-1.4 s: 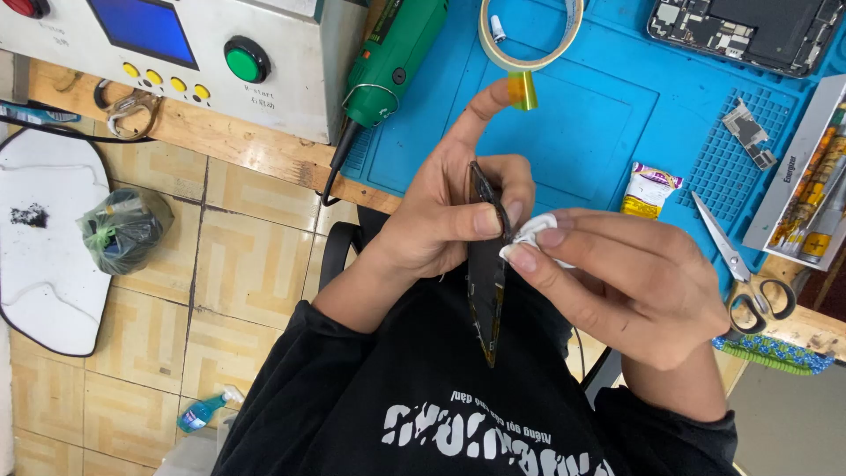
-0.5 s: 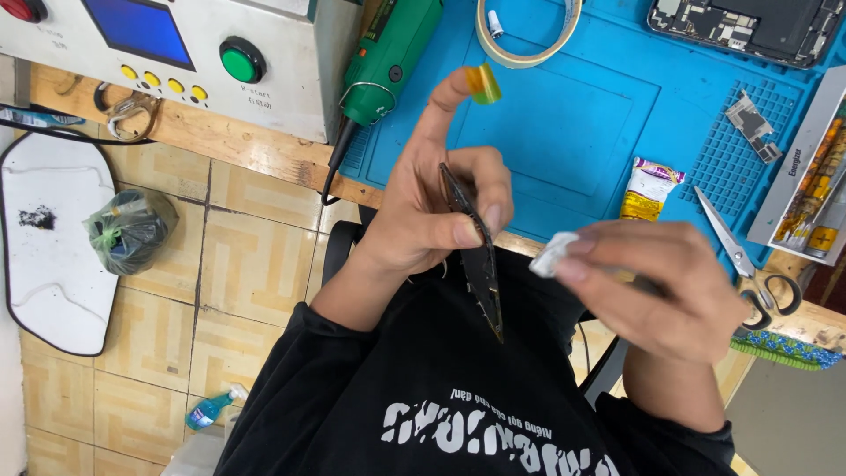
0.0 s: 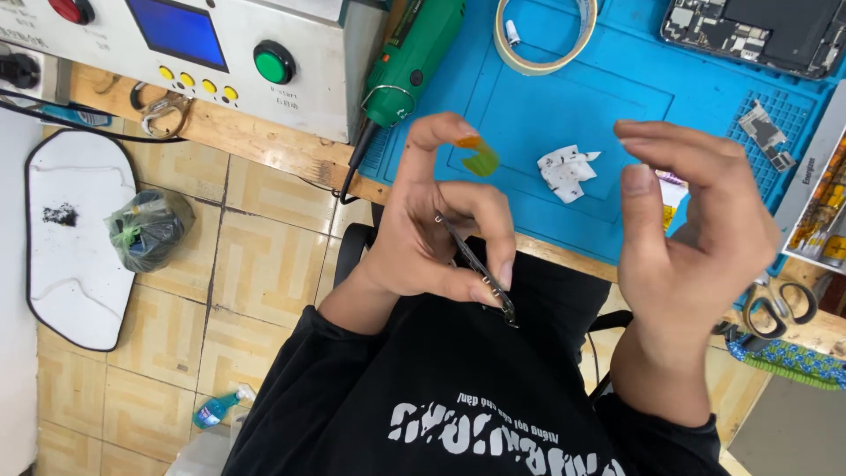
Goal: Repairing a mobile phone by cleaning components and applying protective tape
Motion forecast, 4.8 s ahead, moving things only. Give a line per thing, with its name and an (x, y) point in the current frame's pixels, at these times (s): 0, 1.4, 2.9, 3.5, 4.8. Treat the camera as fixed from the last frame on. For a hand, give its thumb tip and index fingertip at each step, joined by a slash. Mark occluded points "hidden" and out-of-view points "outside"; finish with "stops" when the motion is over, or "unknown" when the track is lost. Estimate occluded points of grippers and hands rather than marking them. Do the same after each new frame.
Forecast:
black phone screen assembly: (477, 267) (474, 271) (521, 284) (493, 235) (490, 227)
small amber tape strip: (477, 156) (443, 202) (551, 175) (612, 232) (567, 230)
left hand: (493, 299)/(467, 143) (511, 296)/(434, 197) (567, 317)/(508, 156) (536, 245)/(419, 75) (534, 222)/(448, 79)
right hand: (637, 153)/(636, 148) (537, 313)/(593, 279) (556, 159)/(604, 141) (600, 223)/(651, 183) (547, 225)/(577, 214)

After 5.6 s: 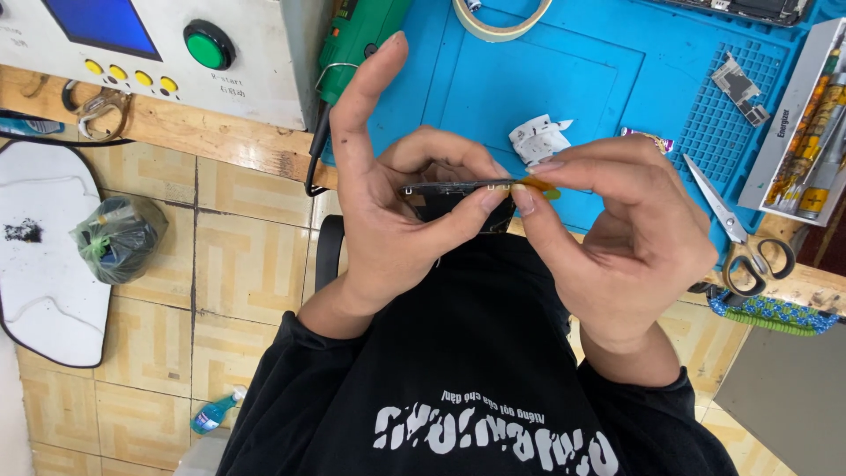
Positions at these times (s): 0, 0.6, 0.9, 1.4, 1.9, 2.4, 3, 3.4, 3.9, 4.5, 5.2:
black phone screen assembly: (456, 198) (467, 213) (468, 213) (475, 224) (482, 248) (481, 263) (494, 260) (505, 259) (524, 260) (508, 270) (511, 274)
small amber tape strip: (535, 188) (544, 196) (552, 206) (555, 206) (562, 251) (560, 270) (560, 271) (556, 274) (553, 279) (547, 288) (546, 303)
left hand: (499, 190)/(390, 51) (516, 237)/(405, 68) (511, 216)/(429, 87) (517, 219)/(441, 102) (522, 264)/(458, 139) (521, 277)/(464, 162) (531, 286)/(488, 178) (533, 296)/(502, 182) (536, 286)/(512, 222) (528, 304)/(474, 256) (541, 313)/(483, 273)
right hand: (517, 175)/(550, 167) (518, 191)/(560, 177) (531, 203)/(572, 186) (530, 218)/(590, 162) (544, 243)/(590, 201) (551, 272)/(579, 228) (549, 274)/(562, 246) (555, 279)/(557, 251) (557, 285)/(559, 260) (559, 299)/(566, 280) (558, 309)/(555, 289)

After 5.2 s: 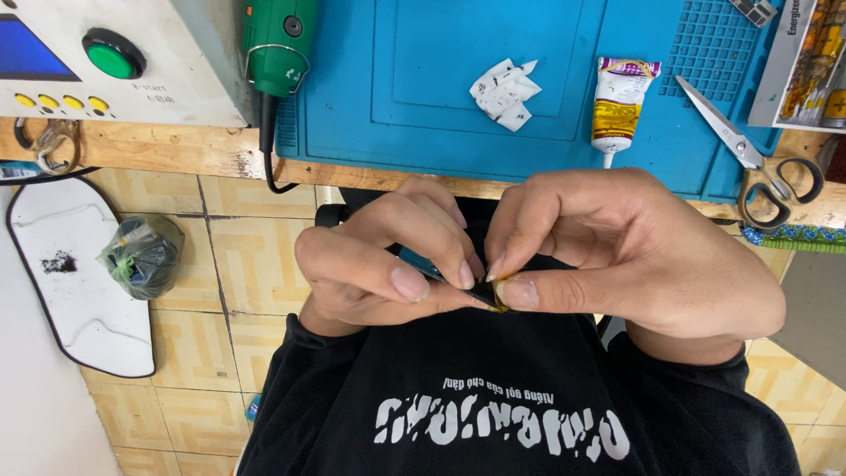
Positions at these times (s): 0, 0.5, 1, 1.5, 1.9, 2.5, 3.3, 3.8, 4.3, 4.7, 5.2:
black phone screen assembly: (443, 275) (444, 278) (462, 246) (426, 218) (449, 241) (443, 204) (438, 206) (435, 206) (443, 208) (454, 209) (457, 227)
small amber tape strip: (498, 295) (491, 304) (482, 259) (474, 212) (483, 245) (480, 258) (471, 264) (468, 265) (474, 261) (482, 260) (420, 252)
left hand: (489, 310)/(401, 283) (474, 304)/(401, 298) (467, 261)/(374, 210) (467, 216)/(373, 175) (475, 247)/(367, 260) (429, 290)/(352, 323) (405, 328)/(375, 329) (378, 330)/(363, 326) (437, 260)/(338, 299) (472, 261)/(344, 288) (419, 254)/(401, 242)
right hand: (512, 300)/(506, 278) (502, 299)/(473, 225) (541, 241)/(519, 179) (490, 209)/(490, 197) (502, 243)/(500, 227) (498, 290)/(512, 222) (500, 285)/(501, 264) (503, 285)/(501, 258) (512, 288)/(507, 257) (509, 294)/(517, 243) (474, 233)/(481, 216)

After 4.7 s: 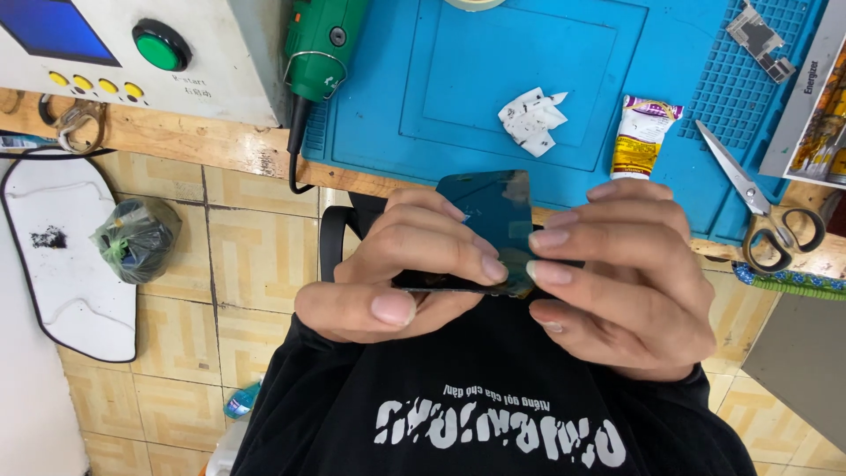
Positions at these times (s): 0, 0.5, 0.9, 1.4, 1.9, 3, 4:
black phone screen assembly: (486, 230) (491, 252) (489, 240) (478, 175) (443, 244) (459, 401) (459, 401)
small amber tape strip: (517, 283) (451, 269) (452, 187) (452, 110) hidden hidden hidden
amber tape roll with white core: hidden hidden hidden (469, 250) (428, 254) (465, 381) (458, 333)
left hand: (505, 283)/(398, 303) (452, 271)/(435, 258) (458, 244)/(452, 233) (458, 130)/(438, 70) (394, 201)/(370, 181) (441, 370)/(448, 363) (439, 310)/(437, 308)
right hand: (535, 317)/(547, 268) (503, 254)/(512, 239) (480, 271)/(510, 220) (571, 209)/(573, 178) (427, 255)/(446, 236) (474, 358)/(461, 355) (469, 317)/(465, 305)

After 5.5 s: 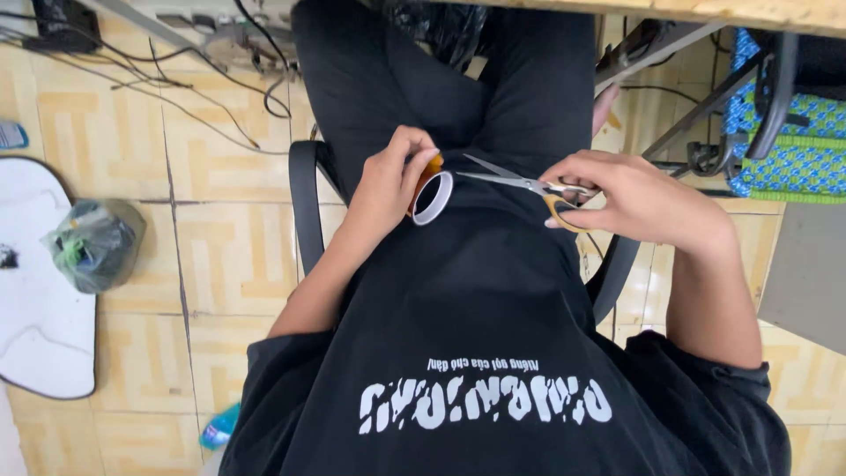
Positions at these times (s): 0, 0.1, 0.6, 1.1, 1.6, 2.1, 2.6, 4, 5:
black phone screen assembly: outside outside outside outside outside outside outside outside (485, 124)
amber tape roll with white core: (430, 194) (434, 198) (438, 195) (440, 194) (446, 195) (446, 198) (401, 169) (401, 169) hidden
scissors with black and tan handles: (531, 186) (523, 188) (511, 183) (513, 184) (525, 184) (519, 185) hidden outside outside
left hand: (429, 153)/(429, 153) (436, 156)/(435, 155) (442, 151)/(440, 152) (435, 147)/(435, 152) (443, 149)/(441, 155) (434, 144)/(433, 150) (363, 116)/(354, 115) outside (505, 180)/outside
right hand: (554, 226)/(543, 189) (543, 219)/(529, 188) (534, 200)/(515, 184) (538, 203)/(520, 190) (548, 208)/(533, 188) (540, 201)/(524, 187) outside (557, 92)/(555, 93) (483, 164)/(471, 120)

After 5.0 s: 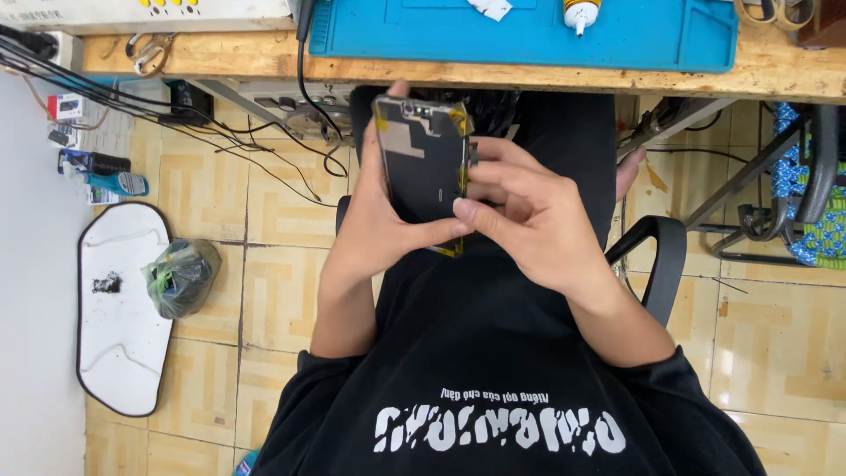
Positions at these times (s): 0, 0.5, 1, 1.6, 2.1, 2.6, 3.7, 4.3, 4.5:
black phone screen assembly: (426, 172) (440, 221) (433, 237) (426, 238) (414, 227) (402, 225) stops
small amber tape strip: (461, 120) (459, 198) (433, 228) (407, 221) (401, 220) (417, 228) stops
small amber tape strip: hidden hidden (524, 187) (488, 243) (489, 234) (456, 248) (452, 235) stops
left hand: (473, 218)/(400, 82) (448, 200)/(440, 183) (433, 232)/(422, 212) (405, 227)/(403, 203) (408, 227)/(406, 208) (419, 231)/(408, 216) (417, 223)/(404, 213) stops
right hand: (461, 207)/(450, 173) (472, 251)/(465, 215) (543, 217)/(569, 186) (491, 240)/(541, 170) (493, 222)/(500, 210) (461, 237)/(470, 224) (452, 230)/(468, 217) stops

